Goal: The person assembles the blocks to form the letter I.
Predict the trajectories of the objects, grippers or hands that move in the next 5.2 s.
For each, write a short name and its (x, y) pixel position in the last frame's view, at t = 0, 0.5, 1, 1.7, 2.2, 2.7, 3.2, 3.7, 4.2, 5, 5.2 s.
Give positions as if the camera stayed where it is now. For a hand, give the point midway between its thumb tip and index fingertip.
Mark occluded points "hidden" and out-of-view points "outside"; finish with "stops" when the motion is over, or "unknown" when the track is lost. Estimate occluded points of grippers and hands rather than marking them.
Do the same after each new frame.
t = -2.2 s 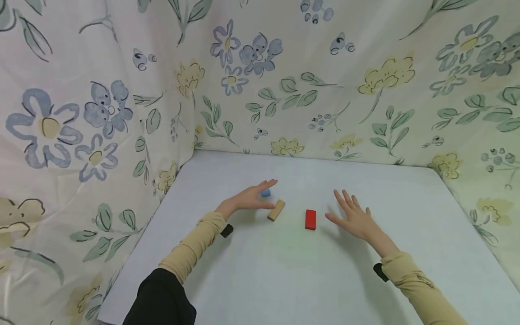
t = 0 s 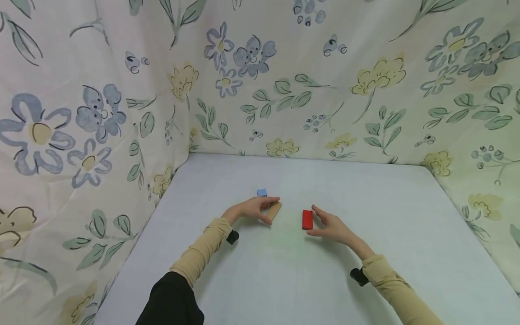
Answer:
red rectangular block: (307, 219) (307, 219) (307, 219) (308, 219) (308, 219) (311, 211) (310, 209) (309, 206) (308, 202) (304, 208) (303, 209)
right hand: (310, 220) (310, 220) (310, 220) (310, 220) (311, 220) (314, 212) (314, 209) (312, 207) (311, 203) (308, 208) (307, 210)

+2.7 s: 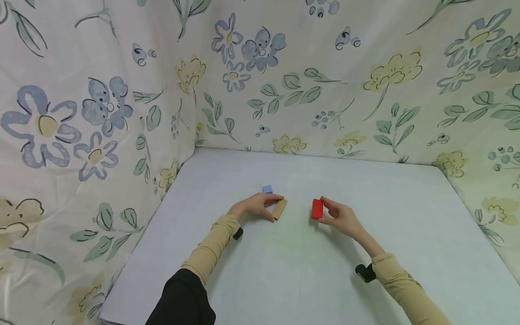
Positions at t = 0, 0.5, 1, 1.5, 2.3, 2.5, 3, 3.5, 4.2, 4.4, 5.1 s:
red rectangular block: (317, 209) (316, 207) (315, 205) (314, 201) (311, 206) (310, 208) (308, 213) (307, 216) (305, 221) stops
right hand: (321, 210) (320, 207) (319, 205) (318, 202) (315, 206) (313, 209) (311, 213) (310, 217) (309, 221) stops

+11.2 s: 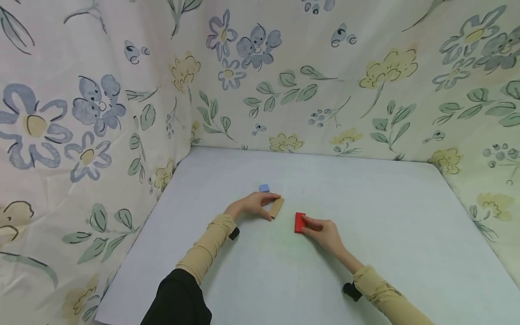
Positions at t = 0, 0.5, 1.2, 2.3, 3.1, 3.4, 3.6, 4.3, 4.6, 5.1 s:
natural wood rectangular block: (276, 208) (276, 207) (277, 207) (280, 199) (281, 184) (285, 182) (286, 181) (294, 178) (297, 176) (301, 176)
left hand: (276, 209) (276, 208) (276, 209) (280, 201) (281, 185) (284, 183) (286, 183) (294, 180) (297, 178) (301, 177)

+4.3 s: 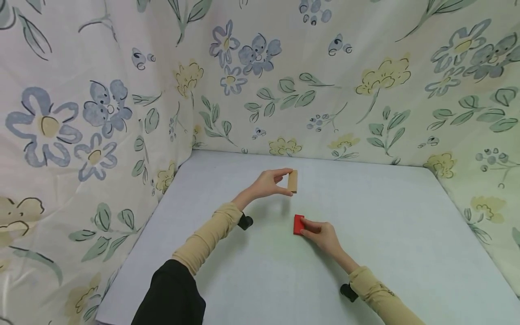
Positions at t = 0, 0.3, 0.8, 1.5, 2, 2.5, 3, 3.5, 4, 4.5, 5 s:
natural wood rectangular block: (292, 181) (296, 179) (299, 178) (299, 183) (299, 185) (300, 188) (300, 190) (299, 193) (300, 198) (301, 200) (299, 202)
left hand: (293, 182) (296, 180) (299, 179) (300, 184) (300, 186) (301, 189) (301, 191) (300, 194) (301, 198) (302, 201) (301, 203)

